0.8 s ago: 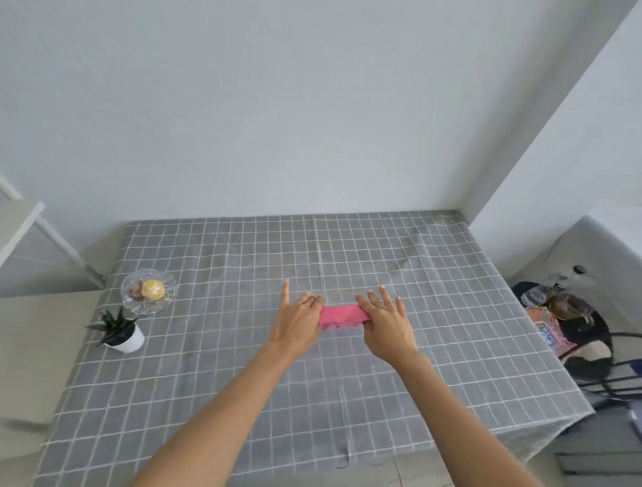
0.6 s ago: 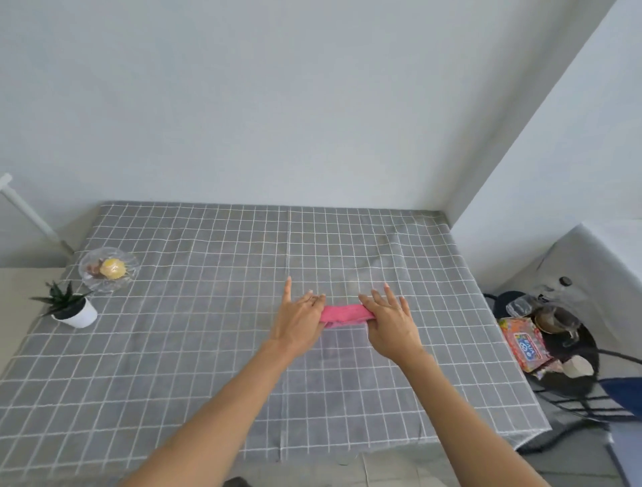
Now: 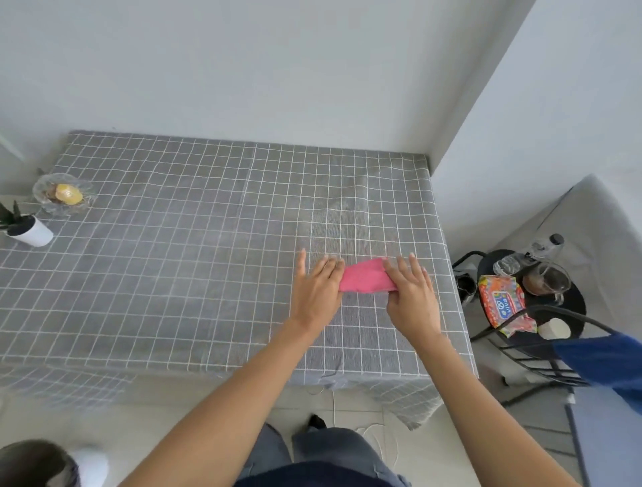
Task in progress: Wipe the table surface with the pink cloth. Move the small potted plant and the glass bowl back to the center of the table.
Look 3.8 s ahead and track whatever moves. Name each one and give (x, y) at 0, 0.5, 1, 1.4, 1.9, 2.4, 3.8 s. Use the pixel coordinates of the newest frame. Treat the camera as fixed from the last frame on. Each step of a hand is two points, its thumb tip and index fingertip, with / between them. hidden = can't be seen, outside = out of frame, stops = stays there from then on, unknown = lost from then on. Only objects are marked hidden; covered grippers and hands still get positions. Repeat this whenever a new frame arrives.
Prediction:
pink cloth: (367, 276) (356, 322) (355, 321) (355, 323) (353, 322) (365, 311) (365, 311)
left hand: (336, 295)/(337, 266) (320, 348)/(324, 315) (346, 314)/(342, 287) (345, 317)/(336, 288) (336, 303)/(332, 277) (194, 252)/(185, 225) (18, 256)/outside
right hand: (399, 290)/(387, 260) (389, 360)/(379, 321) (366, 314)/(373, 289) (366, 316)/(370, 289) (368, 305)/(371, 283) (297, 250)/(305, 231) (83, 208)/(83, 184)

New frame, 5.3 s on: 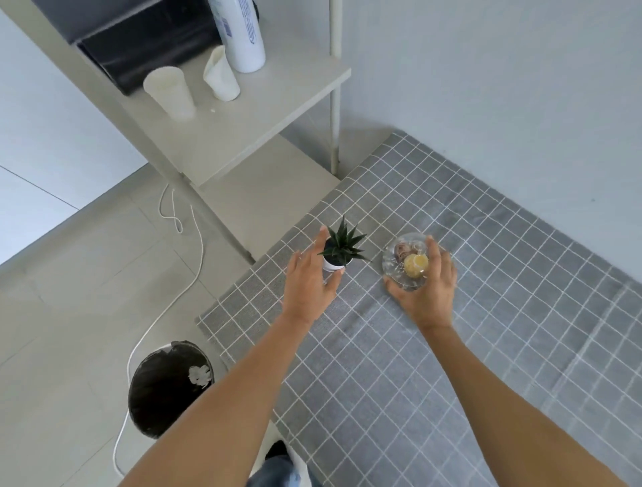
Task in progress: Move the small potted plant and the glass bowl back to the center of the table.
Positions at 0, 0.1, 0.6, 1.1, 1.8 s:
small plant in white pot: (338, 252) (351, 255) (443, 305) (524, 314) (554, 326)
glass bowl with yellow fruit: (410, 261) (428, 277) (541, 380) (604, 391) (622, 379)
left hand: (342, 266)/(325, 233) (353, 271)/(338, 237) (435, 325)/(433, 280) (509, 330)/(515, 280) (553, 349)/(530, 315)
right hand: (386, 279)/(427, 240) (401, 292)/(446, 257) (499, 381)/(579, 369) (564, 383)/outside (585, 372)/outside

